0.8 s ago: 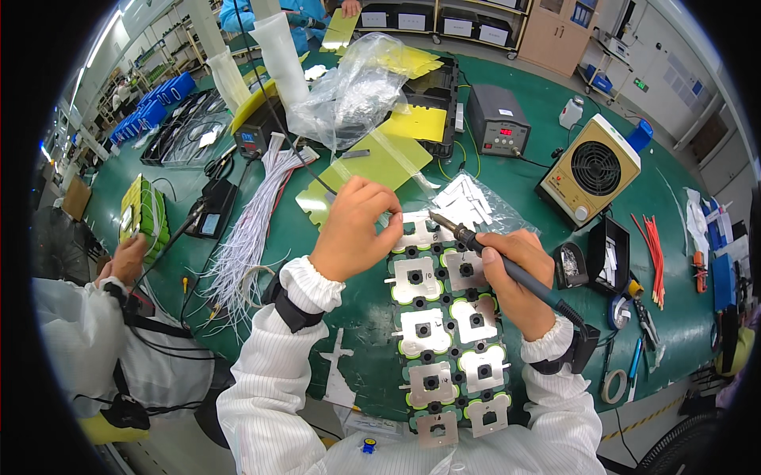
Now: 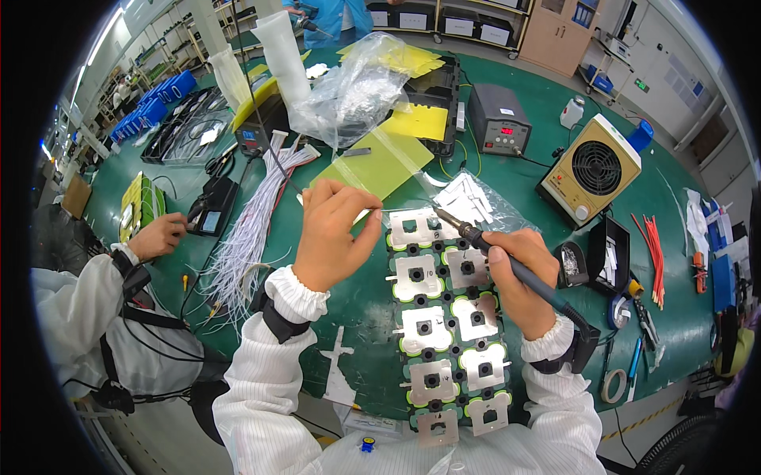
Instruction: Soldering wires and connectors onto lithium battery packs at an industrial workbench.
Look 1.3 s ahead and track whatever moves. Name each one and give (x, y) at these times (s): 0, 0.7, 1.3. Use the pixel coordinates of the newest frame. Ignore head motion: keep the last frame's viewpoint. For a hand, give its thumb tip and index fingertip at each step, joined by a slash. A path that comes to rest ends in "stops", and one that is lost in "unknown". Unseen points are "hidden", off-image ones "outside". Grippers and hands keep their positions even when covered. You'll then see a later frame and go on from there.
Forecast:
soldering iron: (511, 264) (515, 304) (473, 328)
thin solder wire: (390, 210) (355, 279) (359, 280)
left hand: (372, 216)/(375, 209) (324, 286)/(323, 284) (336, 286)/(333, 284)
right hand: (491, 252)/(489, 238) (515, 310)/(506, 279) (465, 334)/(461, 309)

